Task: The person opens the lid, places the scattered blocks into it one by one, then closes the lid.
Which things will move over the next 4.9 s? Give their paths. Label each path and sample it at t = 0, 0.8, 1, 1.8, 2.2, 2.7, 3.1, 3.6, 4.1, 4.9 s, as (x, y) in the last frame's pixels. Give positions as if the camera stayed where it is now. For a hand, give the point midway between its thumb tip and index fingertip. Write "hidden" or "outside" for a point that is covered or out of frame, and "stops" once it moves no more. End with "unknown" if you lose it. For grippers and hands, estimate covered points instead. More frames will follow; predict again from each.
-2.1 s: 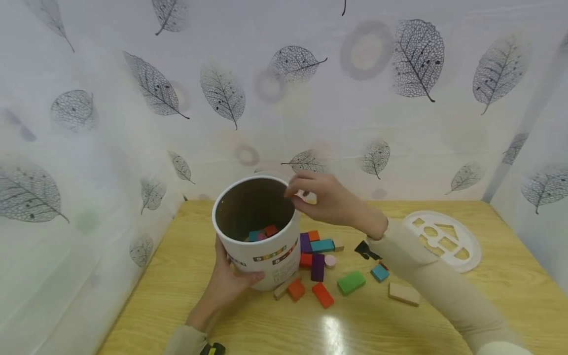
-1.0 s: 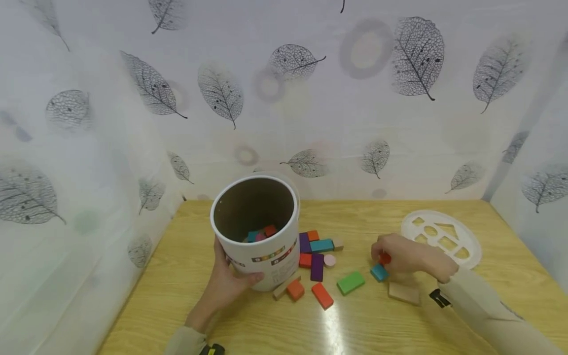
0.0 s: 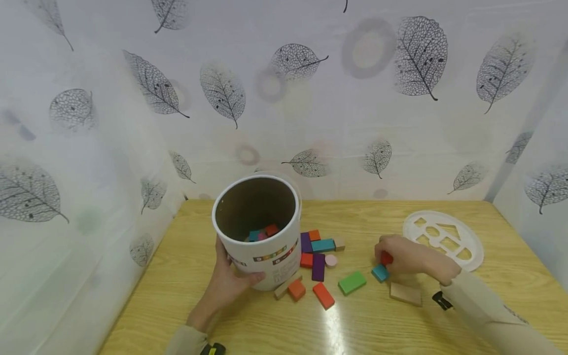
red cylinder block: (386, 257) (360, 234) (357, 224) (314, 198) (293, 196) (263, 195) (256, 196) (259, 197) hidden hidden
left hand: (244, 249) (244, 249) (244, 248) (244, 249) (244, 249) (244, 249) (243, 249) (243, 249) (240, 247) (241, 237)
right hand: (384, 267) (358, 238) (355, 230) (314, 206) (291, 204) (260, 205) (252, 206) (256, 205) (275, 205) (345, 291)

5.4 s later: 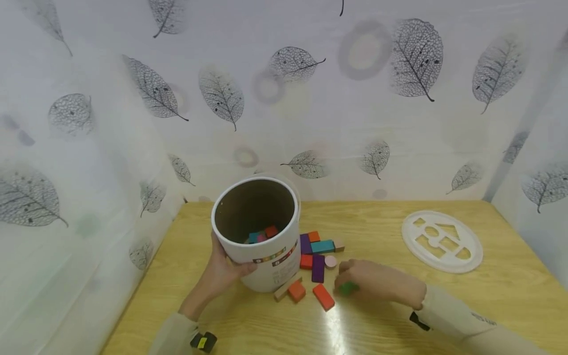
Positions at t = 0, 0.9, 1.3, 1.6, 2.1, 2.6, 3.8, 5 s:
green rectangular block: (349, 288) (361, 241) (363, 235) (354, 228) (327, 204) (297, 195) (263, 199) hidden
right hand: (341, 296) (360, 240) (363, 234) (354, 228) (326, 209) (296, 201) (257, 204) (321, 205)

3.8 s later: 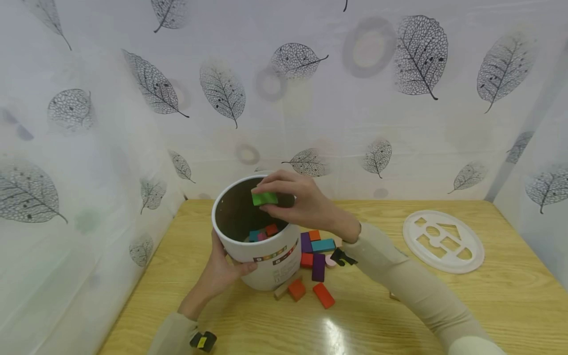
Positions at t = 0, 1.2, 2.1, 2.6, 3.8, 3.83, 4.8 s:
small natural wood block: (340, 247) (340, 247) (339, 246) (339, 245) (331, 188) (329, 187) (255, 193)
right hand: (258, 203) (322, 204) (335, 250) (337, 250) (330, 195) (328, 195) (254, 200)

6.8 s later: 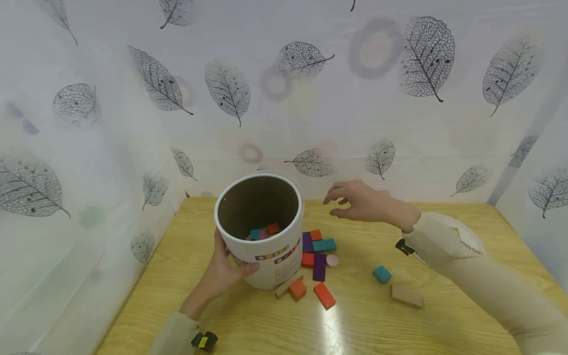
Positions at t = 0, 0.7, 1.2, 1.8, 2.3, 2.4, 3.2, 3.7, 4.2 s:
long teal rectangular block: (324, 246) (324, 245) (339, 248) (341, 242) (347, 212) (348, 211) (308, 182) (269, 191) (262, 195)
right hand: (328, 211) (330, 251) (341, 250) (337, 247) (342, 216) (343, 214) (302, 186) (265, 193) (256, 198)

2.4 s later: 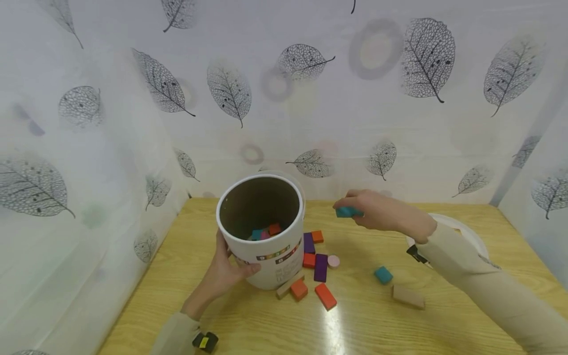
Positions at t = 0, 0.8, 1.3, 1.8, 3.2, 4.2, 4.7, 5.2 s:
long teal rectangular block: (349, 211) (308, 182) (270, 191) (262, 195) hidden hidden hidden hidden
pink cylinder block: (334, 261) (334, 261) (334, 261) (334, 261) (334, 261) (335, 247) (341, 209) (319, 181)
right hand: (344, 215) (303, 187) (266, 193) (258, 198) (333, 236) (334, 252) (342, 212) (321, 185)

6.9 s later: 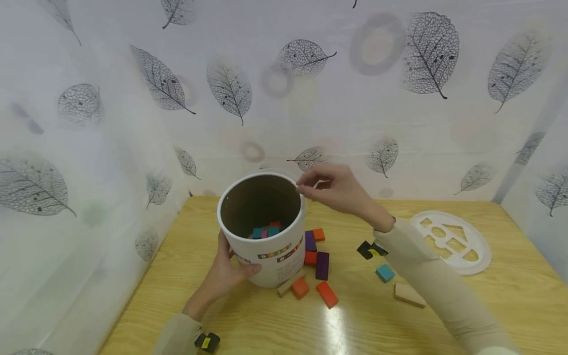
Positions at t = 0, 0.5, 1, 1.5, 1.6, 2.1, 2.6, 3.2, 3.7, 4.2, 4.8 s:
purple triangular block: (322, 266) (322, 266) (328, 269) (340, 270) (340, 271) (340, 271) (341, 271) (340, 238) (354, 203) (351, 192) (285, 189)
right hand: (298, 191) (321, 251) (338, 262) (346, 279) (346, 280) (348, 280) (347, 278) (343, 247) (357, 210) (354, 199) (291, 201)

